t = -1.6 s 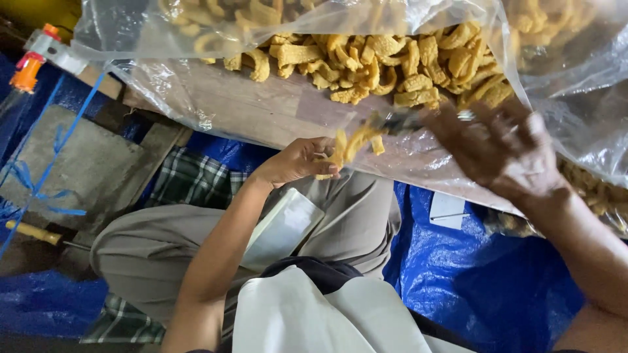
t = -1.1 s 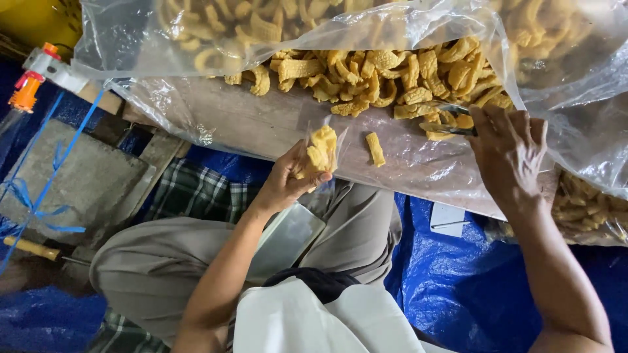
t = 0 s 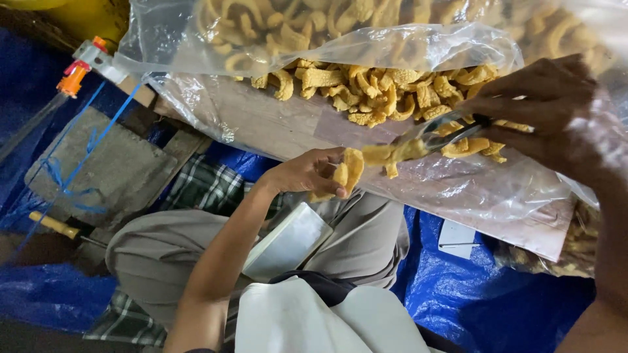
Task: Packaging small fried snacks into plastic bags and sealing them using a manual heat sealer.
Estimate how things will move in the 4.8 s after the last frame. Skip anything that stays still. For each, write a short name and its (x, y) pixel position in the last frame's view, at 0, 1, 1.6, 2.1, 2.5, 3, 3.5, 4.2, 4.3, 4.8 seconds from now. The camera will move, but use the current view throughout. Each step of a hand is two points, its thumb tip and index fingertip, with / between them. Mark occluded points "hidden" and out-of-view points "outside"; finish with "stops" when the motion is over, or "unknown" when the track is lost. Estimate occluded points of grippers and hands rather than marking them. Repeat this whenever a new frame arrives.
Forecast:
metal tongs: (442, 132) (417, 120) (410, 105) (400, 87) (397, 131) stops
small clear plastic bag: (341, 175) (319, 159) (308, 163) (287, 164) (245, 153) (232, 167) (130, 203) (57, 215) (49, 212) outside
left hand: (340, 199)/(358, 169) (332, 175)/(344, 137) (320, 184)/(334, 139) (286, 161)/(305, 118) (222, 134)/(230, 99) (198, 146)/(201, 124) (97, 176)/(104, 171) outside outside outside
right hand: (480, 130)/(472, 113) (437, 136)/(429, 92) (429, 123)/(416, 97) (413, 123)/(408, 88) (387, 156)/(405, 126) (234, 129)/(228, 118) (106, 174)/(109, 175) (52, 161)/(54, 162) (50, 162)/(45, 164) (18, 172)/(8, 171)

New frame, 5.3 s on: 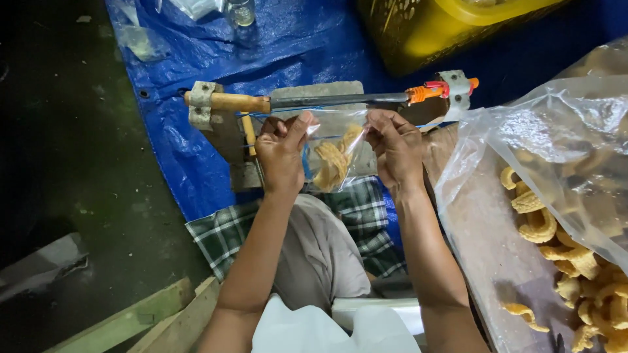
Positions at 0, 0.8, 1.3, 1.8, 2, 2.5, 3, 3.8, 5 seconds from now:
small clear plastic bag: (336, 149) (332, 139) (343, 157) (378, 230) (375, 232) hidden hidden hidden hidden
small clear plastic bag: hidden hidden hidden hidden hidden hidden hidden (413, 302) (451, 338)
left hand: (306, 113)/(283, 132) (297, 104)/(278, 123) (340, 128)/(320, 130) (381, 221)/(375, 205) (382, 220)/(378, 207) (413, 254)/(414, 235) (416, 312)/(421, 293) (414, 309)/(424, 310) (406, 328)/(412, 319)
right hand: (373, 113)/(372, 118) (365, 100)/(366, 105) (382, 129)/(381, 134) (425, 193)/(417, 198) (376, 269)/(373, 240) outside/(596, 50) (415, 289)/(416, 278) (415, 297)/(416, 280) (482, 351)/(481, 352)

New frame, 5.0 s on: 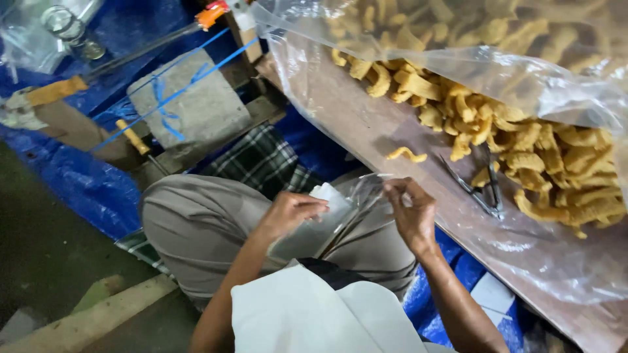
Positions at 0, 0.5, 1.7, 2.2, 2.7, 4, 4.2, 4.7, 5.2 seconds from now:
metal tongs: (476, 184) (486, 162) (438, 84) (422, 101) (412, 91) (449, 84) (468, 77) (458, 81) (444, 102)
small clear plastic bag: (358, 194) (339, 158) (335, 154) (330, 130) (319, 133) (350, 133) (355, 129) (347, 131) (348, 131)
straight fried snack piece: hidden hidden (434, 52) (333, 128) (319, 130) (349, 132) (353, 129) (345, 131) (340, 135)
curled fried snack piece: hidden hidden hidden hidden hidden (397, 90) (401, 85) (404, 89) (367, 105)
left hand: (322, 209)/(327, 200) (316, 179)/(317, 172) (331, 160)/(338, 151) (317, 155)/(320, 150) (301, 154)/(305, 151) (335, 140)/(349, 137) (338, 137)/(348, 135) (329, 139)/(342, 128) (324, 139)/(342, 121)
right hand: (382, 187)/(382, 189) (459, 181)/(504, 163) (438, 111)/(450, 95) (415, 118)/(435, 90) (404, 105)/(427, 101) (496, 86)/(478, 57) (485, 91)/(496, 53) (463, 92)/(471, 69) (444, 115)/(449, 73)

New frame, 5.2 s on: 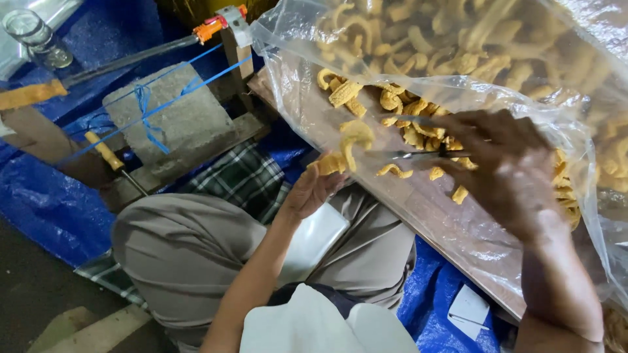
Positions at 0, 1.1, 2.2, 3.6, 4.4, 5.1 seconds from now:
metal tongs: (427, 142) (403, 151) (401, 143) hidden hidden (407, 165)
small clear plastic bag: (336, 162) (329, 184) (322, 163) (341, 169) (332, 198) (214, 157)
straight fried snack piece: (329, 165) (309, 193) (311, 171) (322, 180) (305, 219) hidden
curled fried snack piece: (354, 139) (349, 179) (332, 145) (349, 164) (344, 192) hidden
left hand: (314, 168)/(330, 152) (278, 164)/(338, 166) (325, 176)/(326, 145) (340, 193)/(344, 162) (335, 198)/(346, 194) (194, 146)/(188, 118)
right hand: (428, 154)/(433, 119) (402, 174)/(406, 143) (405, 157)/(414, 134) (445, 169)/(468, 146) (373, 164)/(361, 168) (235, 122)/(234, 133)

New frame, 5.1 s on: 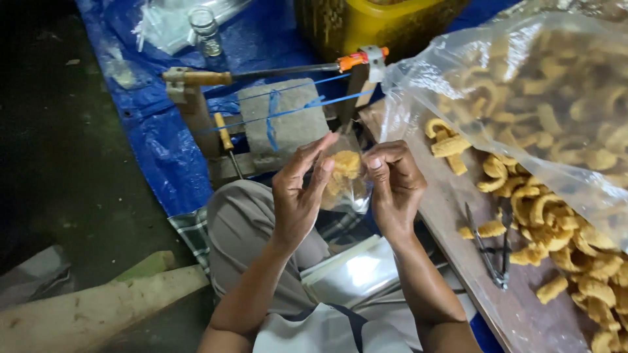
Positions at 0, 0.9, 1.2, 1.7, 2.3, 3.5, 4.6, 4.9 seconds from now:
small clear plastic bag: (342, 176) (264, 125) (256, 120) (241, 89) (248, 95) (311, 55) hidden hidden
small clear plastic bag: hidden hidden hidden hidden hidden hidden (358, 267) (390, 271)
left hand: (333, 162)/(335, 137) (237, 97)/(236, 82) (228, 99)/(229, 86) (222, 87)/(218, 82) (214, 66)/(201, 85) (332, 212)/(335, 206) (352, 271)/(349, 260) (347, 281)/(350, 272)
right hand: (373, 153)/(365, 162) (295, 88)/(291, 84) (283, 88)/(277, 81) (266, 79)/(265, 78) (271, 58)/(273, 63) (383, 42)/(376, 49) (363, 277)/(370, 262) (397, 271)/(404, 271)

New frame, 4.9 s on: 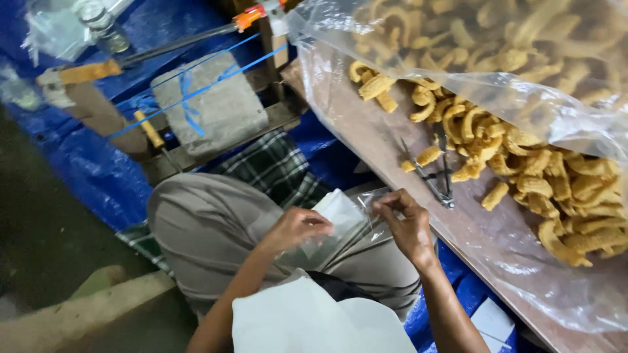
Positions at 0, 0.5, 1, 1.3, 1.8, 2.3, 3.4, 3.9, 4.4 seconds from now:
metal tongs: (432, 172) (432, 172) (414, 119) (407, 90) (450, 123) (496, 107) (538, 166) (515, 157) (536, 130)
small clear plastic bag: (365, 211) (345, 186) (326, 166) (320, 156) (324, 151) (345, 148) (398, 147) (367, 158) (367, 154)
long fried snack pieces: hidden hidden hidden (375, 77) (414, 105) (461, 111) (433, 125) (409, 135) (393, 145)
left hand: (329, 233)/(331, 224) (318, 197)/(318, 189) (297, 185)/(301, 186) (300, 183)/(306, 182) (315, 163)/(321, 160) (346, 152)/(355, 152) (365, 166)/(372, 168) (348, 170)/(355, 170) (351, 169)/(357, 166)
right hand: (371, 209)/(377, 206) (422, 185)/(454, 171) (427, 142)/(436, 114) (423, 97)/(417, 86) (469, 132)/(477, 122) (548, 125)/(545, 116) (532, 167)/(551, 152) (520, 174)/(534, 160) (571, 169)/(566, 146)

